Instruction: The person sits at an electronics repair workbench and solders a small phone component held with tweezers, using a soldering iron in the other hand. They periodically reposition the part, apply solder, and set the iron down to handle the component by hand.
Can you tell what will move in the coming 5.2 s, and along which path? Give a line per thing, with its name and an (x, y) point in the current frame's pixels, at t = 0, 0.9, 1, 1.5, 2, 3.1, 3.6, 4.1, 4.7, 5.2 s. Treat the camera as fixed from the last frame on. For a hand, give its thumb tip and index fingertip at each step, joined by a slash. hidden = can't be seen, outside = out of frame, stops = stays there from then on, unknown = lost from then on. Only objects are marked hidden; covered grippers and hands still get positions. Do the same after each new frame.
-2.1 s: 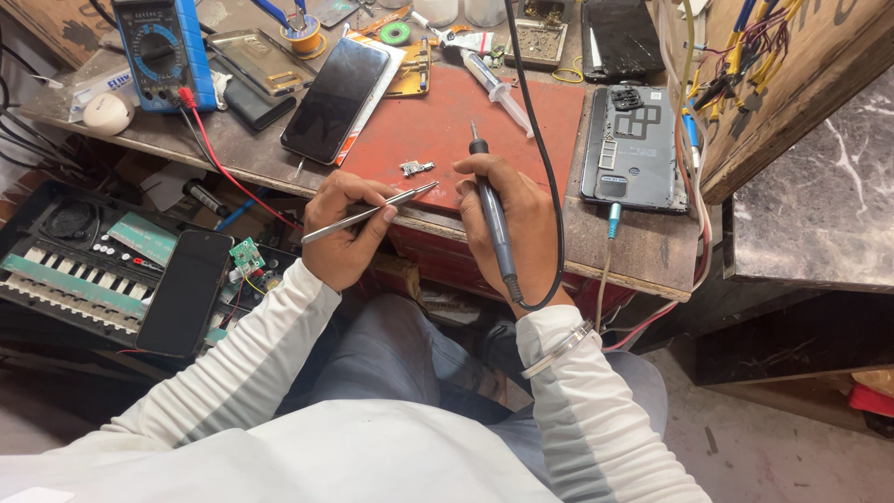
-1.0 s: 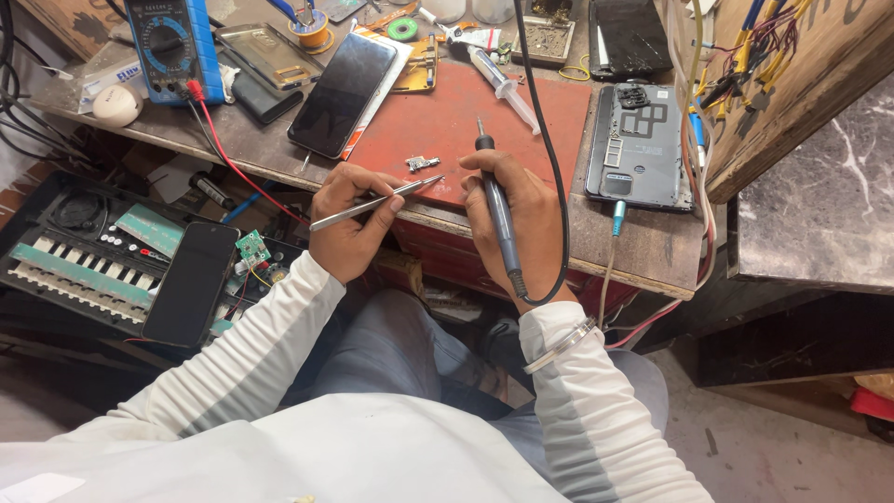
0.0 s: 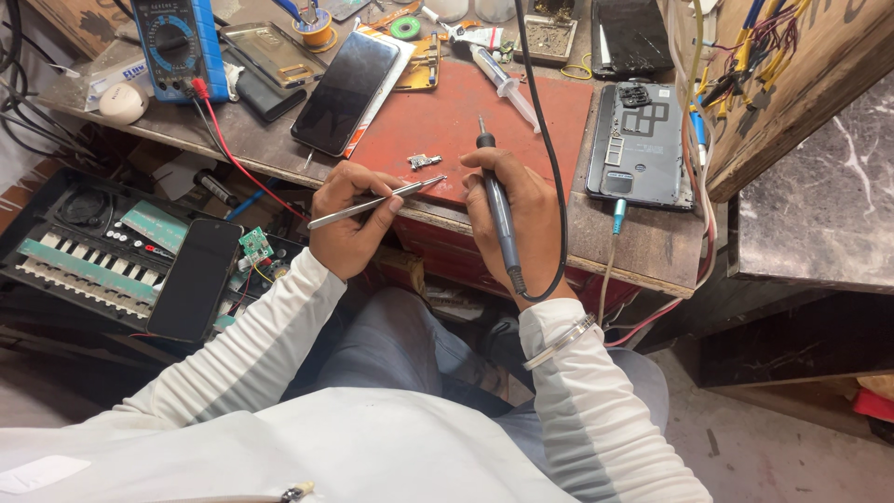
grey corded soldering iron: (500, 211) (501, 212) (501, 213) (500, 213) (505, 212) (533, 217) stops
right hand: (473, 178)/(470, 161) (473, 179)/(470, 160) (474, 180)/(470, 160) (473, 181)/(469, 161) (471, 175)/(471, 154) (482, 198)/(484, 178) stops

